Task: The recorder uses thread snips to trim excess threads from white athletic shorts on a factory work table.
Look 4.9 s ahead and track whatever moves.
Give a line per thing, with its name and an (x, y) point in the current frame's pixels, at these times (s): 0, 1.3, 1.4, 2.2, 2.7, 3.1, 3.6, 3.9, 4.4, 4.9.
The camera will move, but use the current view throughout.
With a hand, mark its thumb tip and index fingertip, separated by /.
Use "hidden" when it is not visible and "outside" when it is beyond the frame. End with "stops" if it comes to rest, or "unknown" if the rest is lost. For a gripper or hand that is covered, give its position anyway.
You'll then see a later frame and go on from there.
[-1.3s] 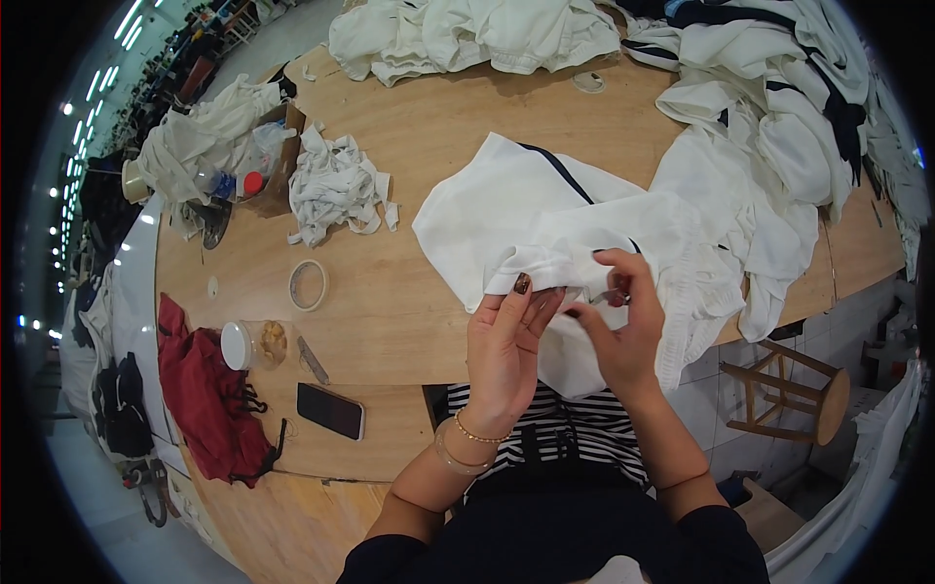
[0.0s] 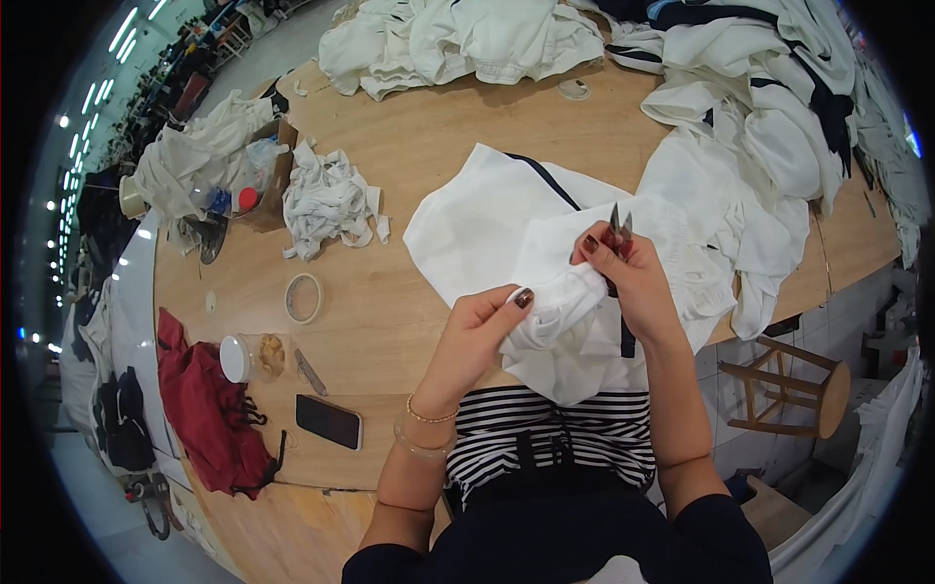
white athletic pants with navy stripe: (555, 255) (551, 258) (549, 259) (538, 245) (535, 235) (534, 234) (552, 271) (561, 276) (557, 278) (549, 274)
red-handled thread snips: (619, 234) (589, 238) (584, 238) (549, 267) (547, 263) (546, 265) (685, 280) (658, 347) (632, 341) (695, 240)
left hand: (522, 302)/(538, 301) (504, 264)/(501, 264) (502, 263)/(500, 264) (509, 254)/(503, 255) (512, 253)/(505, 256) (512, 252)/(506, 255) (408, 260)/(392, 217) (456, 258)/(452, 224) (433, 290)/(445, 264) (375, 262)/(383, 248)
right hand: (584, 241)/(577, 260) (585, 253)/(592, 242) (584, 259)/(591, 246) (547, 278)/(567, 262) (540, 276)/(560, 263) (543, 276)/(560, 262) (655, 281)/(666, 289) (651, 347)/(641, 321) (633, 341)/(614, 330) (666, 240)/(665, 238)

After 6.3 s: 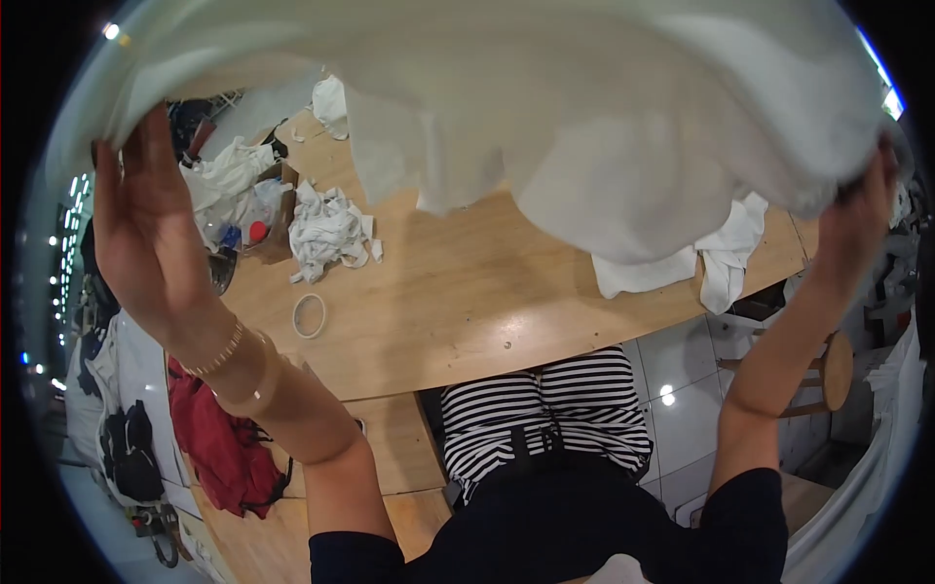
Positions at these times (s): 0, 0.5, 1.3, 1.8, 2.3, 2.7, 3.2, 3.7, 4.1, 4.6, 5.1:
white athletic pants with navy stripe: (541, 95) (442, 231) (594, 199) (591, 194) (597, 192) (616, 177) (599, 166) stops
white cloth rag: (186, 206) (186, 206) (186, 206) (186, 206) (181, 202) (182, 212) (148, 168) (167, 137) (268, 119) (466, 194) (410, 217)
bunch of white fabric scraps: (329, 229) (329, 229) (329, 229) (329, 229) (329, 229) (329, 229) (329, 229) (329, 229) (329, 229) (329, 226) (294, 244)

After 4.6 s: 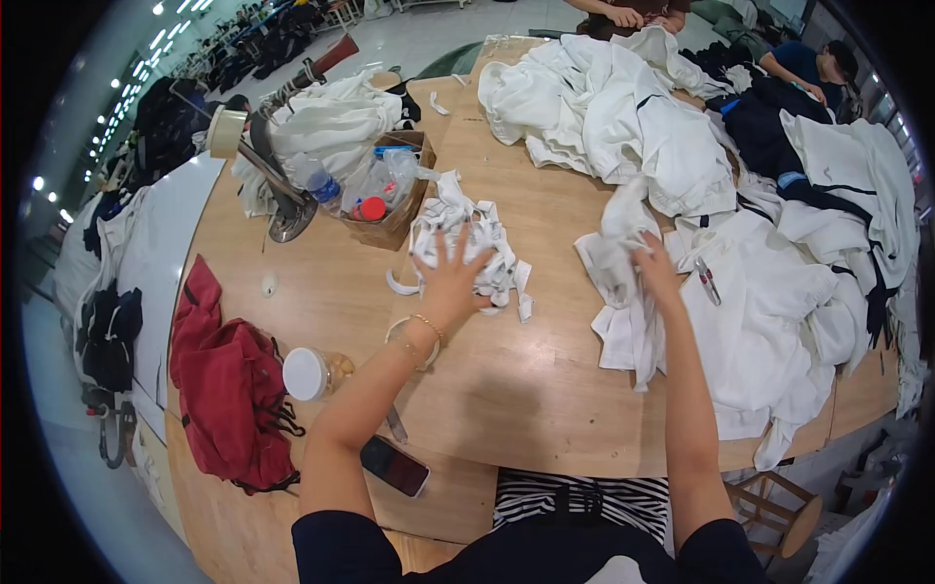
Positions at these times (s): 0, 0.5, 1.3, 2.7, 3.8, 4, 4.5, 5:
white athletic pants with navy stripe: (760, 321) (760, 321) (760, 321) (760, 321) (760, 321) (760, 321) (759, 341) (800, 322)
white cloth rag: (625, 285) (557, 278) (521, 201) (453, 245) (633, 449) (674, 473) (720, 576) (641, 462)
bunch of white fabric scraps: (465, 245) (416, 249) (345, 311) (320, 269) (418, 313) stops
left hand: (486, 298)/(488, 252) (402, 278)/(396, 237) (342, 334)/(323, 301) (305, 240)/(260, 240) (411, 404)/(417, 382) (554, 392)/(562, 369) (695, 352)/(696, 339) (791, 272)/(797, 259)
right hand: (635, 246)/(642, 230) (575, 295)/(581, 265) (517, 205)/(526, 169) (463, 243)/(467, 206) (618, 441)/(616, 447) (663, 468)/(660, 473) (723, 563)/(726, 557) (564, 452)/(558, 422)

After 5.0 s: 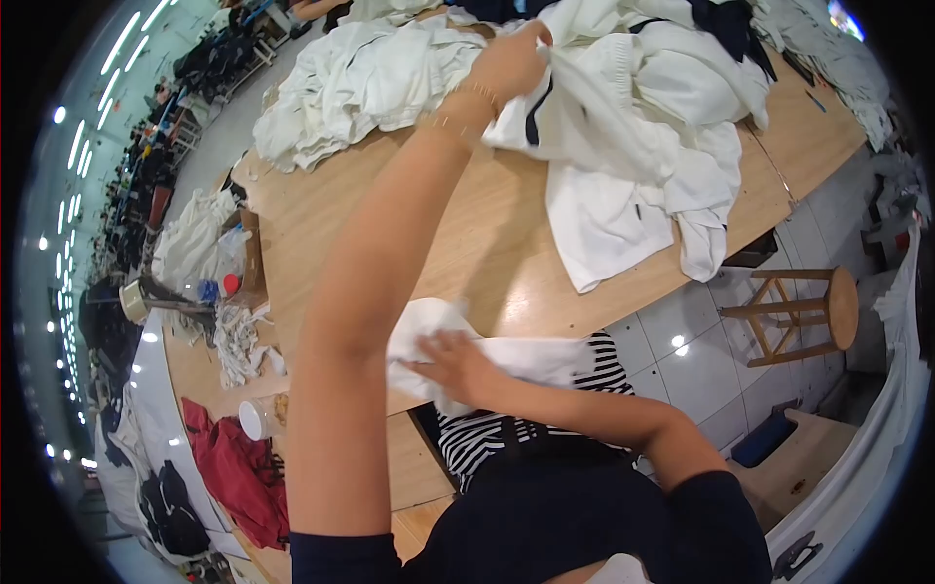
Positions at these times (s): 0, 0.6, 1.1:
white athletic pants with navy stripe: (599, 102) (572, 115) (561, 116)
white cloth rag: (467, 358) (464, 299) (663, 239)
left hand: (532, 69)/(537, 53) (551, 124)/(541, 107) (511, 99)/(498, 89)
right hand: (441, 382)/(409, 360) (395, 275)/(395, 247) (665, 259)/(673, 226)

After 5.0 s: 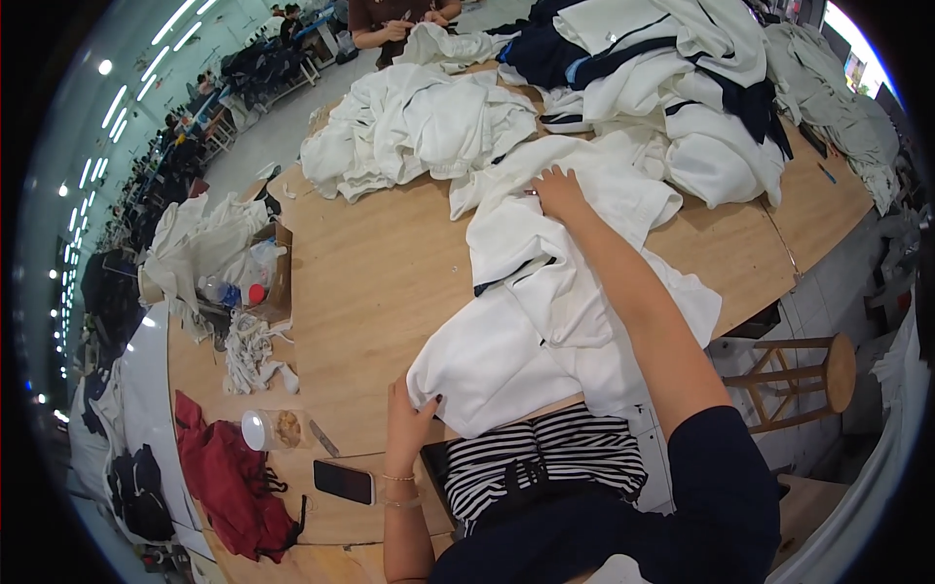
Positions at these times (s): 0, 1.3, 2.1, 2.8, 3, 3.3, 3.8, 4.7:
white athletic pants with navy stripe: (526, 314) (408, 306) (408, 365) (363, 276) (355, 300) (490, 330) (510, 317) (511, 319)
red-handled thread snips: (535, 190) (590, 154) (547, 300) (600, 269) (615, 260) (637, 246) (641, 279) (620, 311)
left hand: (431, 401)/(410, 375) (384, 263)/(368, 232) (395, 414)/(398, 418) (125, 355)/(126, 337) (162, 378)/(159, 367) (316, 372)/(315, 376) (547, 356)/(546, 330) (548, 346)/(549, 338)
right hand: (540, 199)/(538, 190) (576, 154)/(573, 157) (535, 315)/(532, 329) unknown

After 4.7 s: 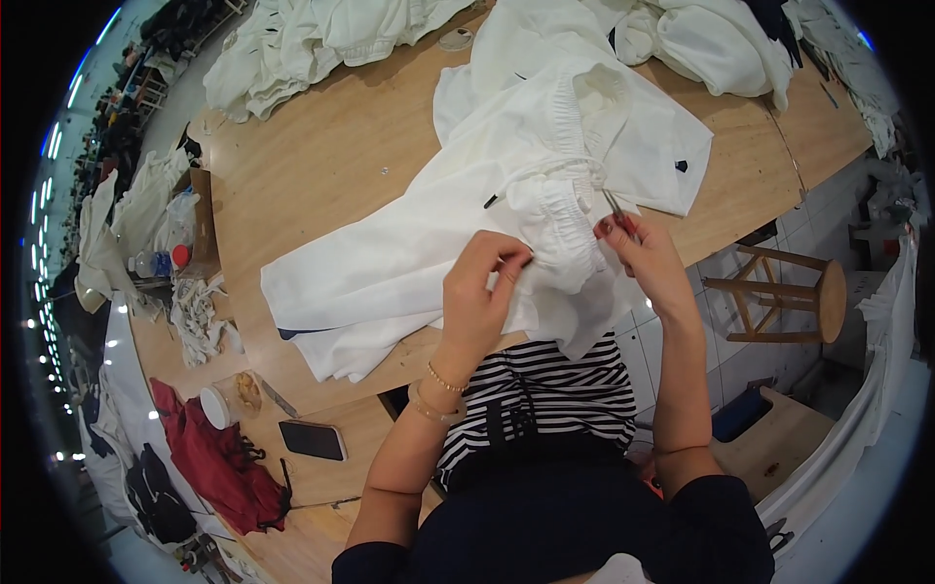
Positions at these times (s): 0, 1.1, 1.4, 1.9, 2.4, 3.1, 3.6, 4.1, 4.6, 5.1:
white athletic pants with navy stripe: (467, 226) hidden hidden (447, 233) (448, 233) (442, 240) (430, 232) (423, 260) (410, 261) (461, 234)
red-handled thread snips: (618, 213) (606, 285) (601, 283) (606, 270) (540, 227) (516, 238) (482, 249) (545, 227) (502, 240) (558, 71)
right hand: (603, 228)/(597, 234) (592, 290)/(608, 284) (587, 289)/(603, 280) (599, 279)/(617, 270) (538, 233)/(536, 225) (520, 247)/(524, 233) (494, 256)/(493, 242) (544, 247)/(539, 223) (468, 247)/(477, 263) (503, 81)/(499, 72)

